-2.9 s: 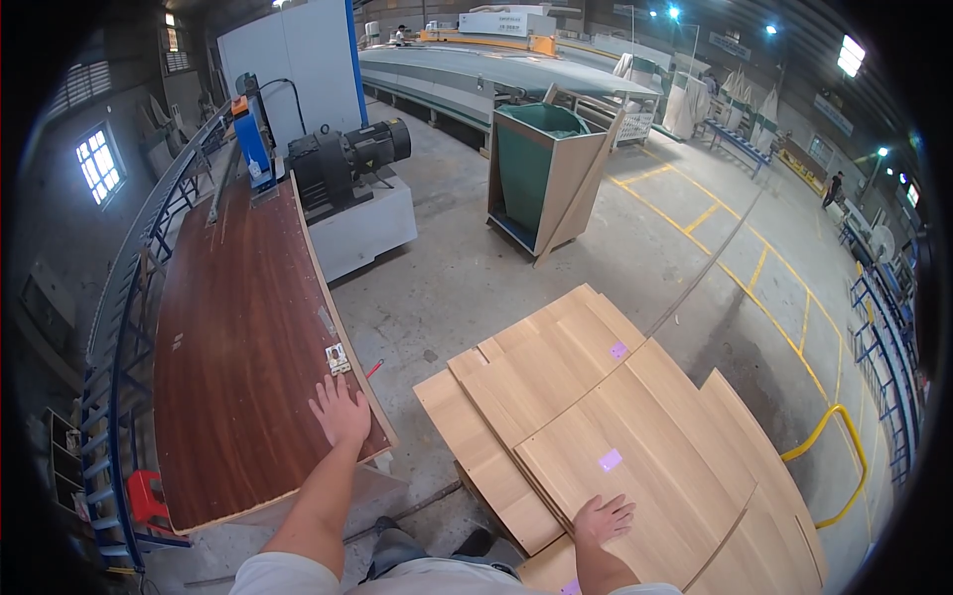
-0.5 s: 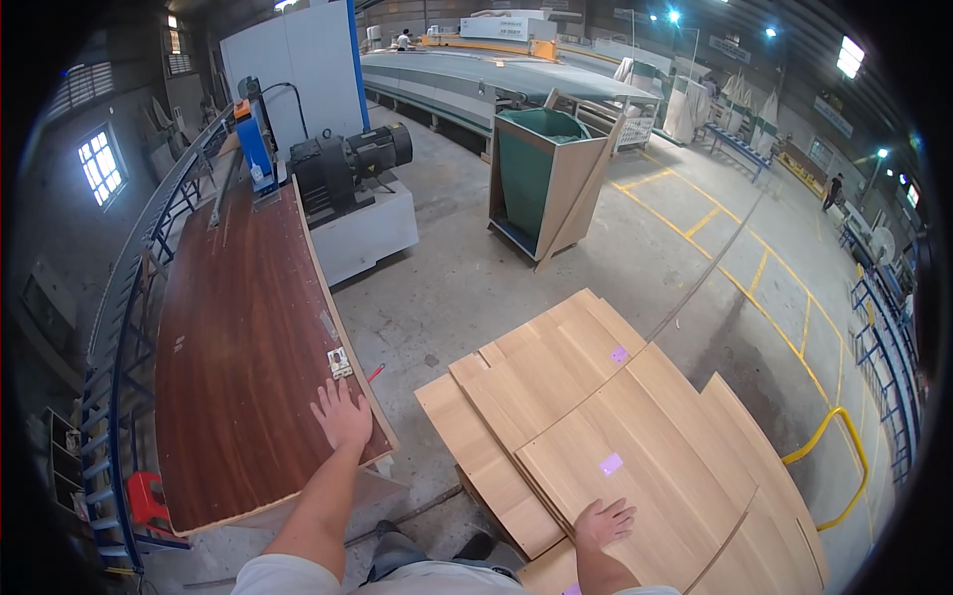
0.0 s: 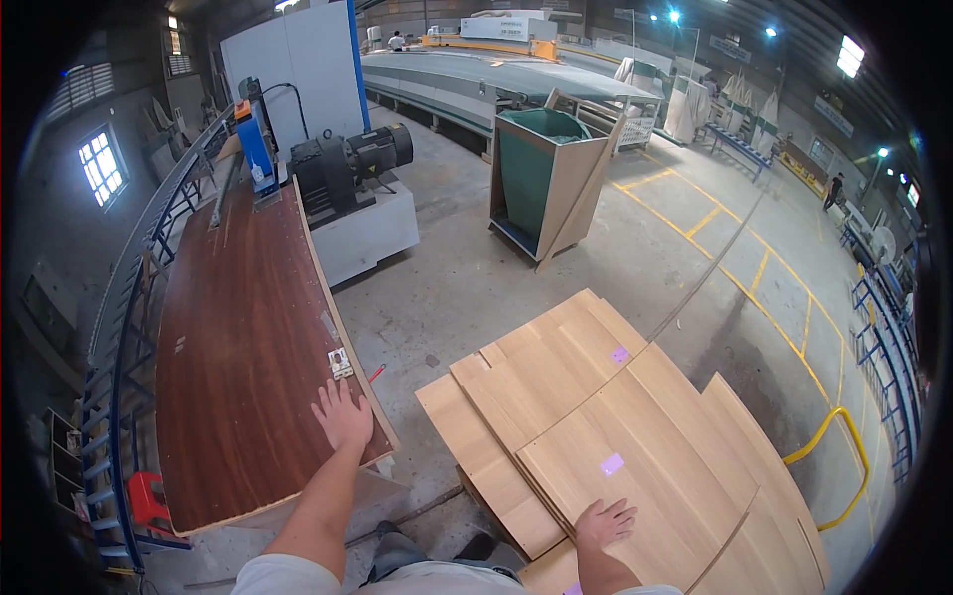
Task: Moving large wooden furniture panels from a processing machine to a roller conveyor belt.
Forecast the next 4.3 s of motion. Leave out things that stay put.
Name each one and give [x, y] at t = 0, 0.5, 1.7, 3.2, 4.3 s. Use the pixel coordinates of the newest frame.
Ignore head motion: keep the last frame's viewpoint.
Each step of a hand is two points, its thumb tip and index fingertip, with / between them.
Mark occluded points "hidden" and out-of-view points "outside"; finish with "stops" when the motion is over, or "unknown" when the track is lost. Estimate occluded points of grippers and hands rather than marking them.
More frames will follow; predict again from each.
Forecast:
right hand: [601, 504]/[628, 503] [601, 504]/[627, 502] [603, 503]/[627, 501] [213, 441]/[223, 417] [205, 454]/[214, 448]

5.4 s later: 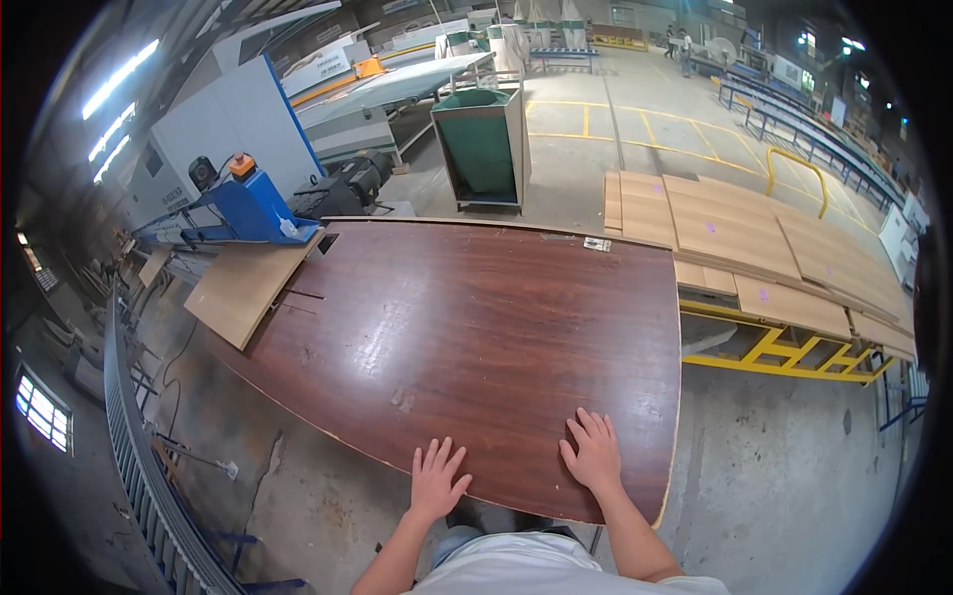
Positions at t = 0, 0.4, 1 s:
left hand: [464, 476]/[457, 449] [470, 482]/[461, 451] [475, 491]/[470, 463]

